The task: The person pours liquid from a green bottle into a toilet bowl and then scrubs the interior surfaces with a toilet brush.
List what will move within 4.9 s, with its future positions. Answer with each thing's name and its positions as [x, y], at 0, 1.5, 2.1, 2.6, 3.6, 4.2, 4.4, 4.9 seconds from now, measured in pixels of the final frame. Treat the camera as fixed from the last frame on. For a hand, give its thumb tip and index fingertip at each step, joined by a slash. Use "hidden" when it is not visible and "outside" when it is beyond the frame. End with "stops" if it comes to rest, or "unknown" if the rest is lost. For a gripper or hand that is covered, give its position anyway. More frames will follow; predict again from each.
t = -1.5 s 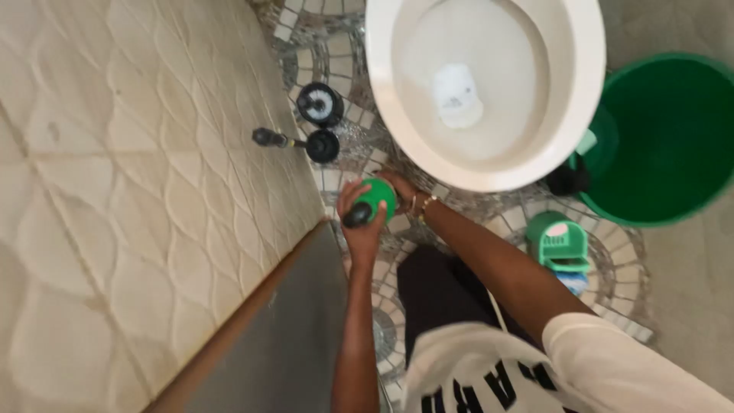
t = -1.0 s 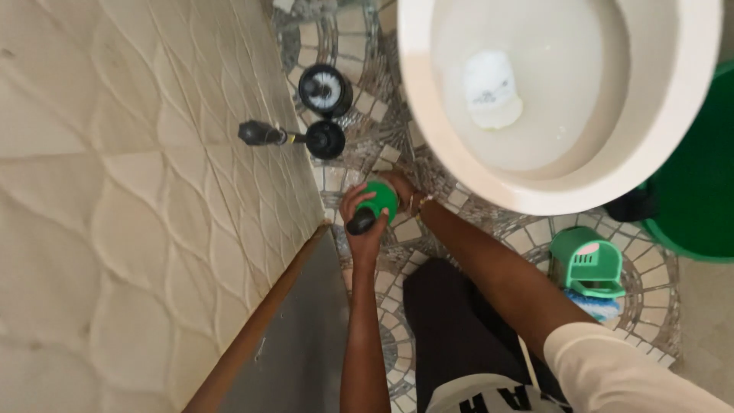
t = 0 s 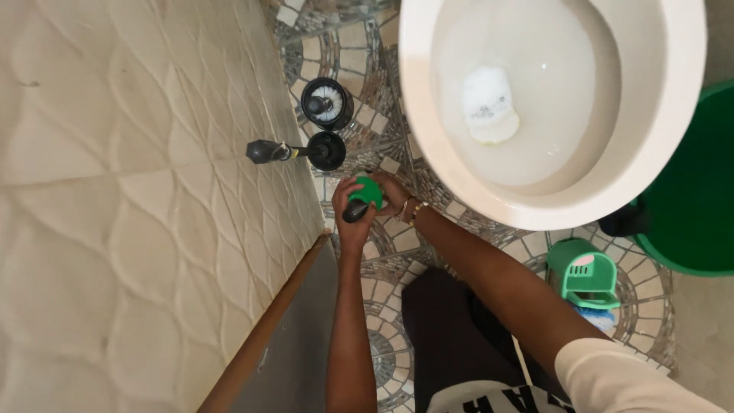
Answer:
green-topped container with black handle: [364, 196] [347, 210] stops
black toilet brush with white bristles: [320, 104] [328, 120] [373, 229] [532, 300] [521, 211] [488, 180] [481, 194] [501, 162]
left hand: [375, 202]/[362, 186] [391, 196]/[383, 179] [381, 175]/[353, 164] [471, 206]/[468, 182] [436, 181]/[381, 175] [416, 168]/[383, 183] [411, 164]/[382, 184] [411, 166]/[375, 182]
right hand: [374, 174]/[368, 177] [327, 99]/[325, 104] [382, 204]/[366, 212] [559, 300]/[535, 285] [521, 229]/[521, 241] [492, 224]/[492, 245] [488, 243]/[487, 262] [474, 192]/[469, 214]

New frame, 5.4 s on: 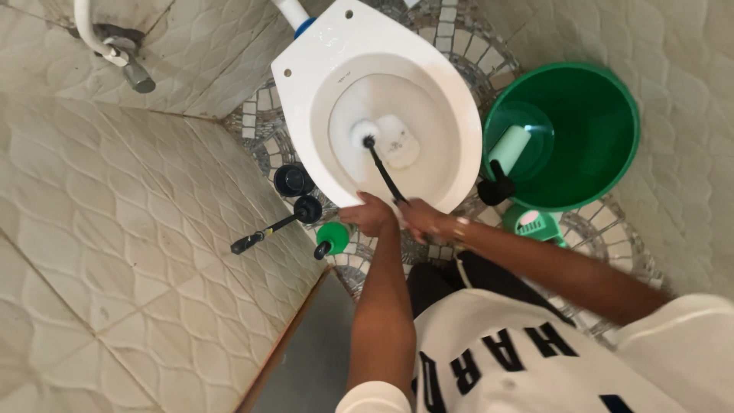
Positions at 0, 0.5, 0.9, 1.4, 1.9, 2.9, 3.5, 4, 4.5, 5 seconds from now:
black toilet brush with white bristles: [387, 178] [403, 161] [406, 185] [384, 191] [374, 183] [410, 194] [410, 198] [432, 139] [381, 142] [379, 179]
right hand: [401, 203]/[406, 219] [407, 172]/[406, 181] [421, 208]/[427, 220] [412, 220]/[420, 239] [402, 212]/[408, 225] [447, 209]/[460, 221] [449, 217]/[454, 225] [454, 176]/[456, 193] [402, 182]/[403, 194] [411, 213]/[423, 215]

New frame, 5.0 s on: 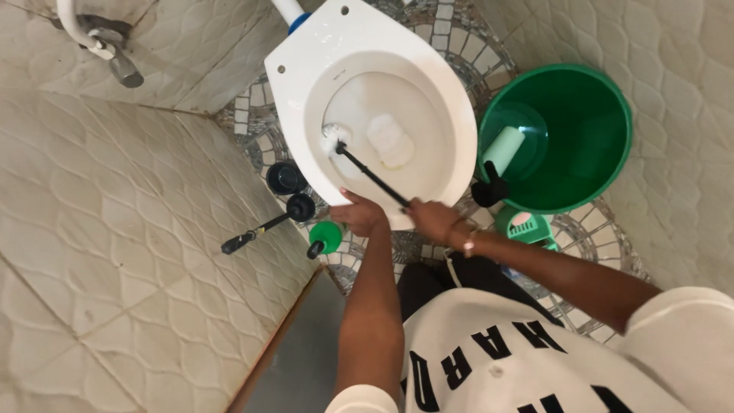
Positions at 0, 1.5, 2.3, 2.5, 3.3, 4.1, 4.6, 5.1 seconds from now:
black toilet brush with white bristles: [376, 180] [439, 216] [442, 168] [429, 169] [414, 133] [411, 132] [388, 132] [424, 142]
left hand: [344, 187]/[338, 208] [433, 208]/[424, 203] [399, 206]/[367, 179] [412, 218]/[378, 180] [406, 195]/[394, 199] stops
right hand: [408, 215]/[420, 216] [463, 238]/[445, 218] [433, 134]/[436, 145] [455, 119]/[452, 145] [430, 96]/[434, 113] [436, 98]/[431, 115] [394, 133]/[395, 143] [448, 108]/[454, 129]

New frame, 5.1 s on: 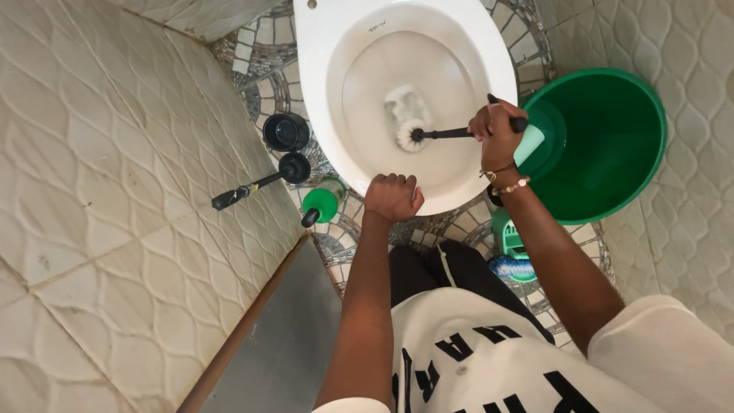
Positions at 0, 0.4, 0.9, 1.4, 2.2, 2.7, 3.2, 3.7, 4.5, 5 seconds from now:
black toilet brush with white bristles: [455, 133] [431, 109] [435, 112] [434, 105] [395, 112] [422, 119] [464, 158] [463, 212] [442, 213] [430, 189]
left hand: [416, 188]/[406, 190] [415, 187]/[405, 189] [413, 187]/[404, 188] [414, 188]/[404, 189] [411, 190]/[402, 189] [407, 192]/[397, 192] [418, 188]/[413, 156] [443, 200]/[440, 195] [384, 183]/[337, 175] [385, 182]/[364, 159]
right hand: [491, 102]/[491, 126] [455, 92]/[451, 104] [445, 67]/[445, 84] [453, 51]/[447, 54] [372, 117]/[369, 112] [449, 103]/[440, 117] [489, 142]/[489, 161] [513, 241]/[506, 236] [486, 247]/[475, 230] [458, 231]/[463, 227]

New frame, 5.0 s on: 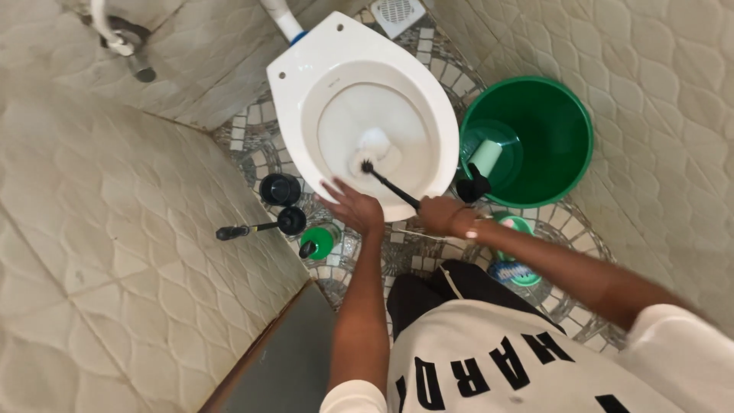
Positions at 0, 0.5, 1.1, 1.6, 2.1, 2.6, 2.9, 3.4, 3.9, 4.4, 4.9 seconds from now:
black toilet brush with white bristles: [396, 190] [396, 171] [390, 168] [393, 170] [390, 165] [377, 133] [419, 107] [345, 162] [423, 134] [359, 152] [394, 135]
left hand: [359, 195]/[336, 177] [384, 206]/[371, 205] [386, 207]/[371, 209] [386, 208]/[372, 211] [385, 209]/[371, 212] [382, 205]/[369, 208] [381, 204]/[368, 209] [380, 216]/[375, 206] [384, 202]/[372, 207] stops
right hand: [428, 220]/[434, 218] [420, 185]/[426, 189] [412, 193]/[415, 188] [430, 190]/[425, 183] [413, 180]/[416, 178] [390, 150]/[396, 147] [449, 116]/[456, 115] [367, 184]/[363, 200] [449, 153]/[446, 165] [388, 175]/[392, 192] [419, 164]/[420, 177]

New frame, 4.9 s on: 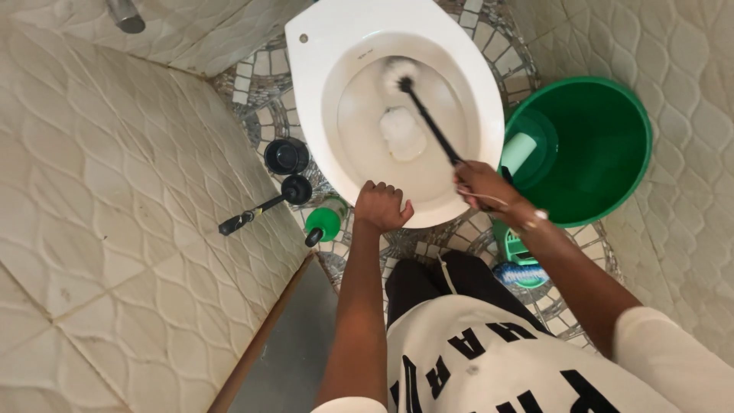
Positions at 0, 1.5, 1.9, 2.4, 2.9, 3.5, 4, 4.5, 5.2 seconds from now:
black toilet brush with white bristles: [435, 130] [416, 147] [409, 158] [414, 156] [417, 147] [426, 173] [408, 143] [439, 195] [399, 138]
right hand: [457, 169]/[456, 183] [440, 177]/[439, 174] [417, 175]/[424, 189] [425, 177]/[427, 187] [430, 171]/[434, 167] [465, 194]/[466, 186] [428, 170]/[430, 164] [486, 212]/[484, 204] [398, 143]/[402, 148]

